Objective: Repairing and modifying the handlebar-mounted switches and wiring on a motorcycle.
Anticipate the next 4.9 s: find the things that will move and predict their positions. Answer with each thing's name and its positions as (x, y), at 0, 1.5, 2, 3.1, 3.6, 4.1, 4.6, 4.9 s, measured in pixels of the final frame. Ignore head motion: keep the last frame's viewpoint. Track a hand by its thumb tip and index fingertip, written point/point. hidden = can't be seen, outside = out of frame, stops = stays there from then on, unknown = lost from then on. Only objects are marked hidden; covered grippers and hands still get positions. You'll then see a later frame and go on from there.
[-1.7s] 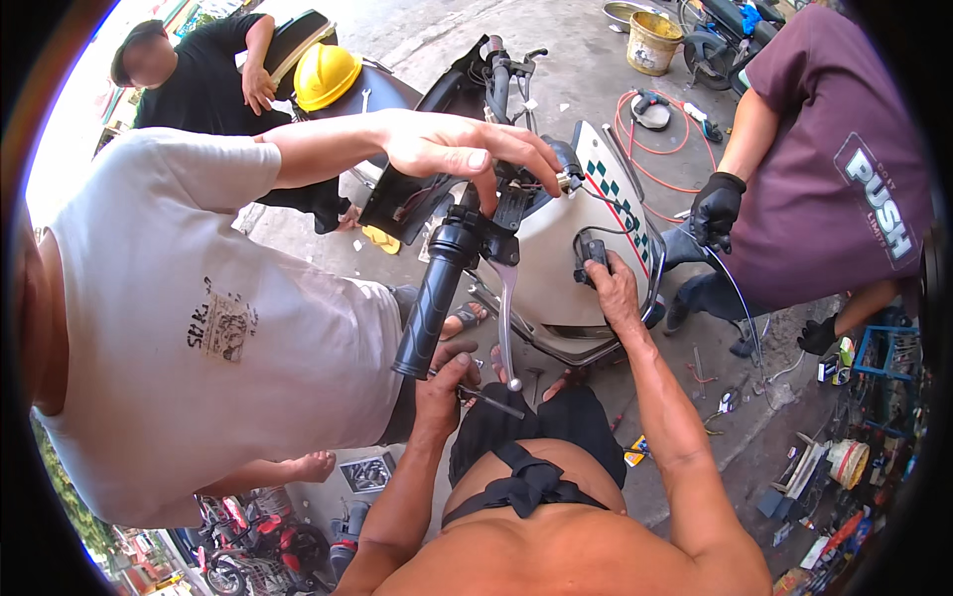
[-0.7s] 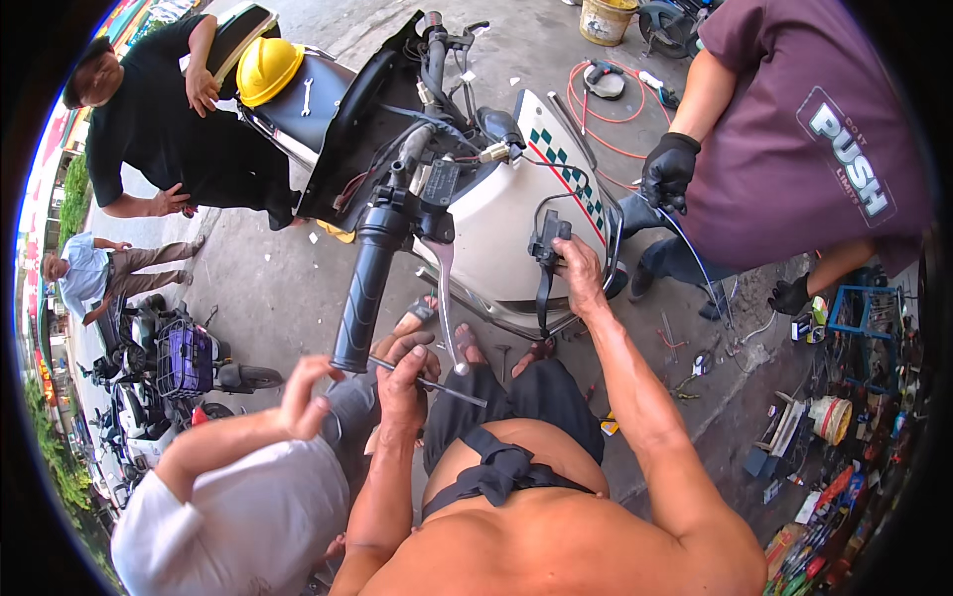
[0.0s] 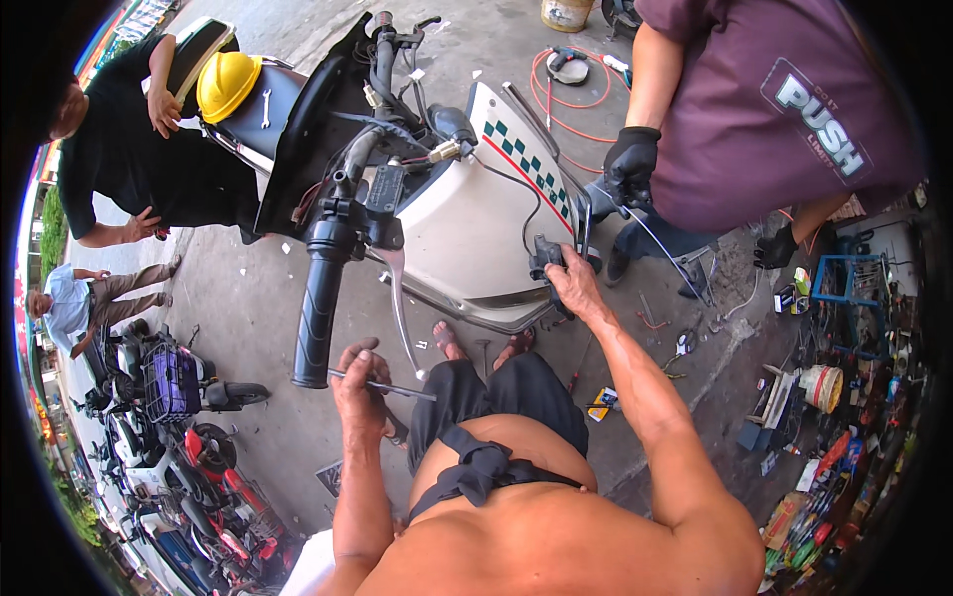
T-handle socket wrench: (380, 386) (174, 256) (227, 201) (216, 200) (199, 208) (194, 207) (192, 217) (200, 249)
brake master cylinder with silver lever: (383, 201) (391, 205) (390, 200) (397, 198) (374, 194) (363, 208) (366, 216) (363, 225)
scooter handlebar with black grips: (350, 167) (323, 175) (321, 173) (332, 168) (301, 167) (289, 163) stops
left hand: (361, 353)/(371, 341) (72, 281)/(75, 268) (127, 204)/(131, 195) (154, 185)/(169, 172) (161, 195)/(169, 183) (160, 192)/(169, 182) (151, 202)/(163, 208) (223, 230)/(231, 215)
right hand: (551, 266)/(554, 250) (415, 175)/(393, 180) (396, 185)/(389, 185) (390, 198)/(397, 198) (371, 209)/(383, 172) (348, 212)/(352, 192) (353, 209)/(359, 191) (352, 209)/(355, 198)

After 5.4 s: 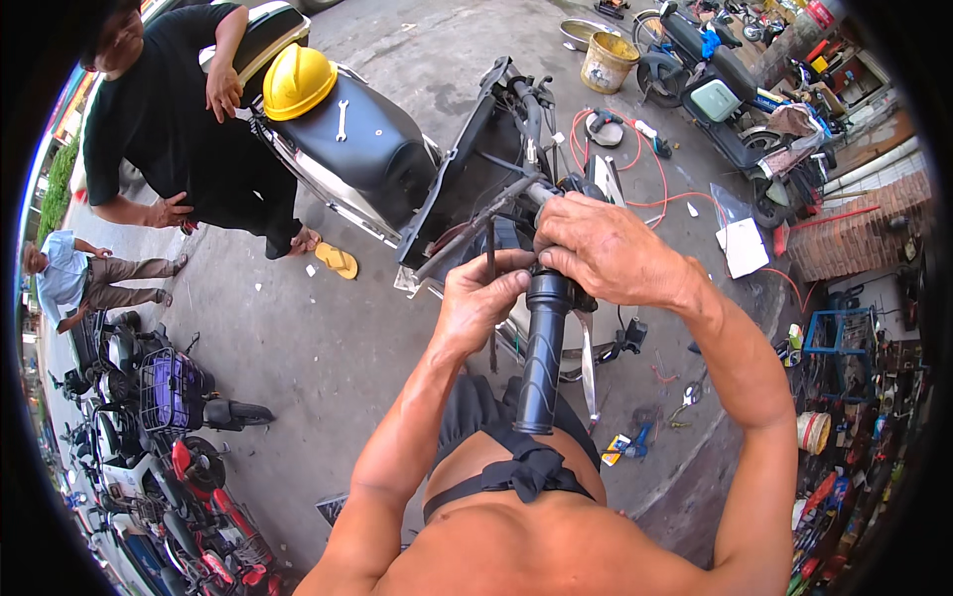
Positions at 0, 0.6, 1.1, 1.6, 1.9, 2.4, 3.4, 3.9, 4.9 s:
T-handle socket wrench: (490, 268) (499, 260) (491, 259) (497, 261) (497, 260) (493, 266) (488, 247) (499, 258) (536, 213)
left hand: (529, 275)/(531, 257) (532, 273)/(531, 265) (529, 275)/(532, 258) (534, 271)/(532, 268) (532, 267)/(531, 267) (524, 270)/(523, 265) (526, 258)/(521, 256) (532, 258)/(529, 260) (538, 239)/(539, 246)

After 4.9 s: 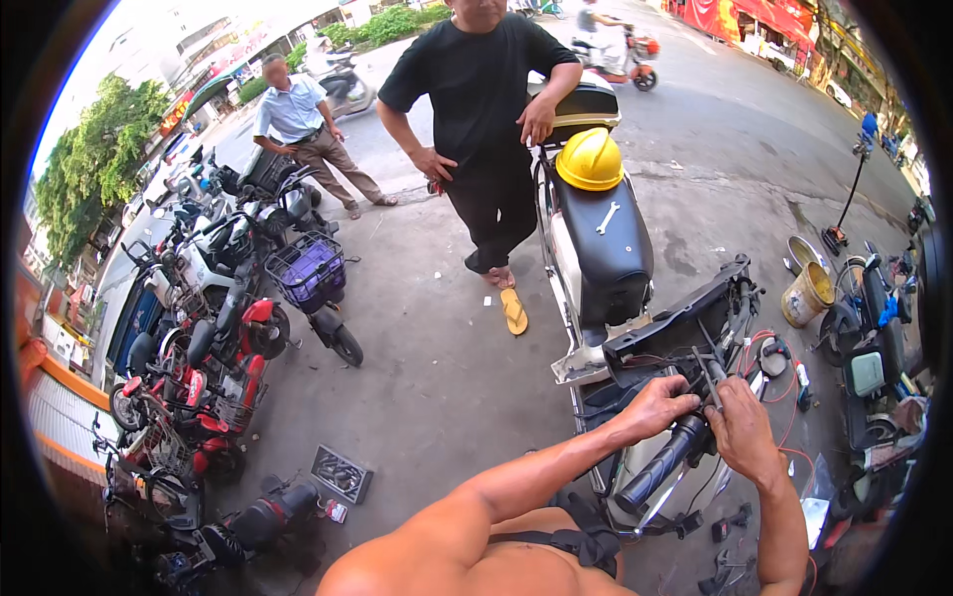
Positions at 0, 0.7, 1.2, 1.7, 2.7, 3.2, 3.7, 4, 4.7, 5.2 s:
T-handle socket wrench: (706, 380) (702, 383) (679, 378) (680, 390) (656, 381) (647, 363) (576, 393) (524, 483) (636, 515) (650, 511)
brake master cylinder with silver lever: (715, 437) (711, 435) (699, 433) (714, 441) (709, 446) (709, 446) (700, 440) (705, 468) (699, 483) (697, 480)
small black clamp with bolts: hidden hidden hidden hidden (685, 372) (675, 364) (588, 343) (506, 443) (670, 499) (674, 491)
left hand: (696, 398)/(692, 404) (699, 402)/(699, 404) (683, 399)/(688, 391) (692, 398)/(693, 396) (689, 342)/(689, 358) (669, 341)/(677, 355) (573, 318)/(597, 334) (483, 422)/(517, 424) (667, 498)/(667, 490) (669, 488)/(670, 485)
right hand: (713, 410)/(718, 401) (719, 406)/(721, 400) (699, 396)/(705, 388) (699, 402)/(707, 396) (705, 363)/(701, 360) (720, 364)/(716, 357) (717, 424)/(698, 420) (731, 451)/(707, 440) (719, 468)/(699, 464) (715, 466)/(695, 464)

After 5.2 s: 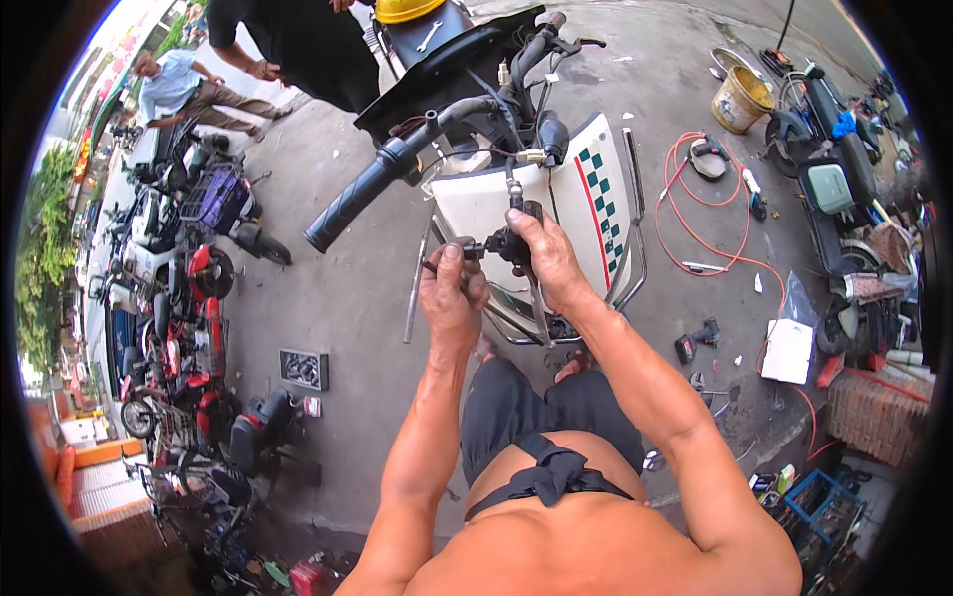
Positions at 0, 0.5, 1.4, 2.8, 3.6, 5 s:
T-handle socket wrench: (439, 279) (446, 271) (464, 264) (450, 247) (461, 230) (456, 252)
brake master cylinder with silver lever: (515, 240) (524, 238) (528, 236) (538, 221) stops
small black clamp with bolts: (468, 250) (482, 245) (499, 239) (500, 231) (510, 216) (507, 212)
left hand: (449, 244)/(467, 246) (460, 239)/(476, 240) (491, 234)/(487, 231) (485, 225)/(491, 223) (498, 207)/(501, 204) (490, 230)/(488, 214)
right hand: (517, 212)/(507, 221) (517, 210)/(513, 220) (525, 206)/(520, 222) (509, 234)/(537, 196) (529, 199)/(537, 191) (547, 188)/(528, 197)

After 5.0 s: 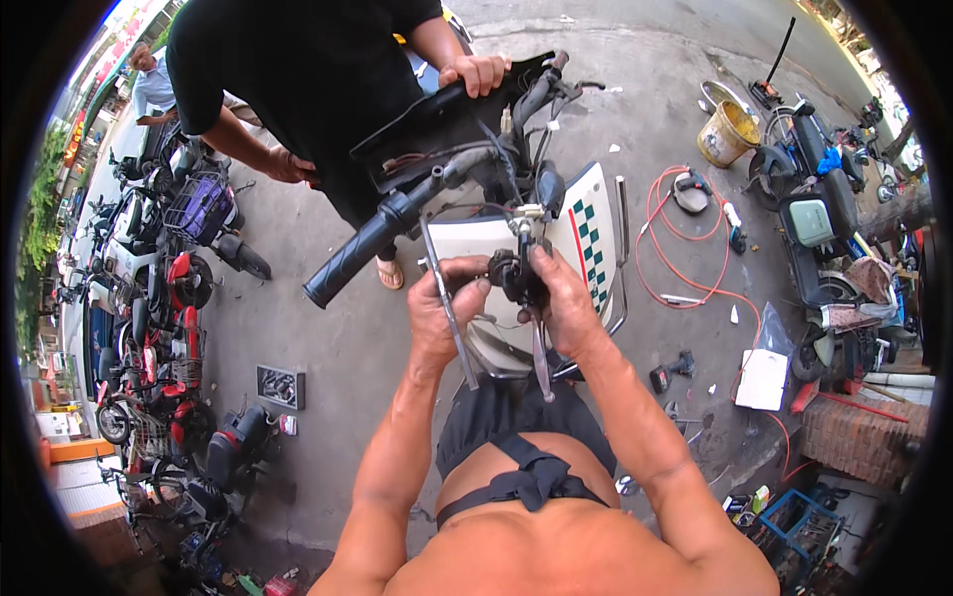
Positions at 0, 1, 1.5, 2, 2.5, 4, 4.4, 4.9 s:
T-handle socket wrench: (448, 305) (447, 289) (454, 298) (457, 298) (473, 304) (487, 296) stops
brake master cylinder with silver lever: (524, 274) (537, 270) (538, 271) (538, 273) (546, 266) stops
small black clamp with bolts: (499, 268) (506, 262) (511, 265) (510, 270) (517, 275) (528, 272) stops
left hand: (482, 285)/(480, 269) (486, 278)/(485, 258) (489, 285)/(491, 265) (494, 284)/(492, 271) (502, 291)/(508, 275) (522, 277)/(511, 269) stops
right hand: (541, 248)/(519, 251) (553, 233)/(526, 245) (549, 240)/(527, 243) (553, 240)/(530, 246) (532, 264)/(548, 240) (547, 261)/(550, 239) stops

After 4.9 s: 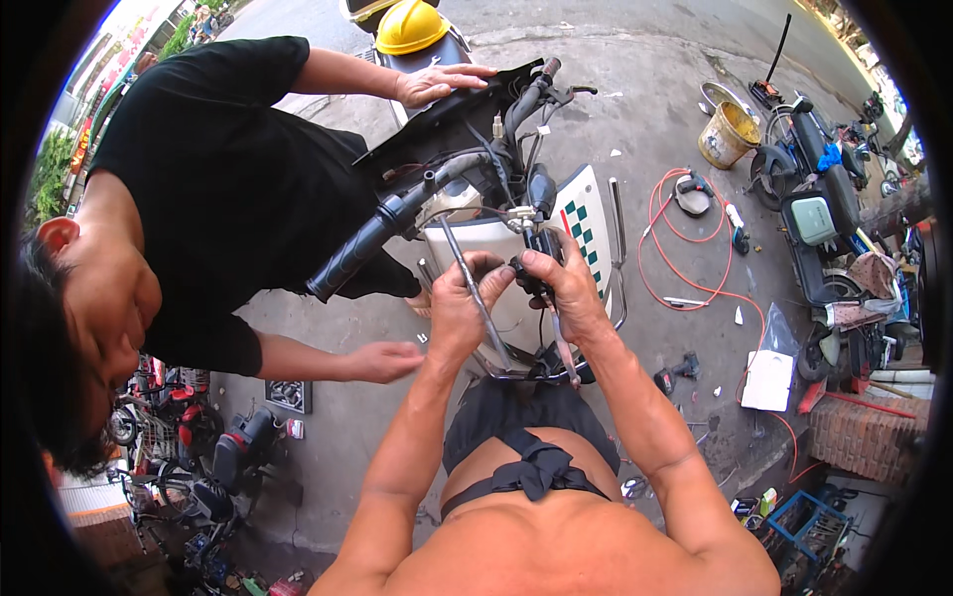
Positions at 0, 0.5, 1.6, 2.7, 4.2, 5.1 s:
T-handle socket wrench: (475, 292) (470, 282) (477, 286) (451, 308) (492, 335) (452, 342)
brake master cylinder with silver lever: (539, 259) (538, 259) (541, 260) (513, 267) (513, 265) (532, 271)
small black clamp with bolts: (515, 268) (516, 259) (520, 264) (486, 269) (476, 273) (500, 283)
left hand: (509, 276)/(503, 263) (508, 263)/(505, 254) (513, 266)/(507, 252) (473, 265)/(473, 252) (509, 328)/(495, 282) (458, 307)/(454, 293)
right hand: (531, 256)/(540, 235) (532, 247)/(531, 231) (535, 249)/(531, 237) (529, 247)/(510, 245) (514, 254)/(503, 249) (541, 260)/(526, 258)

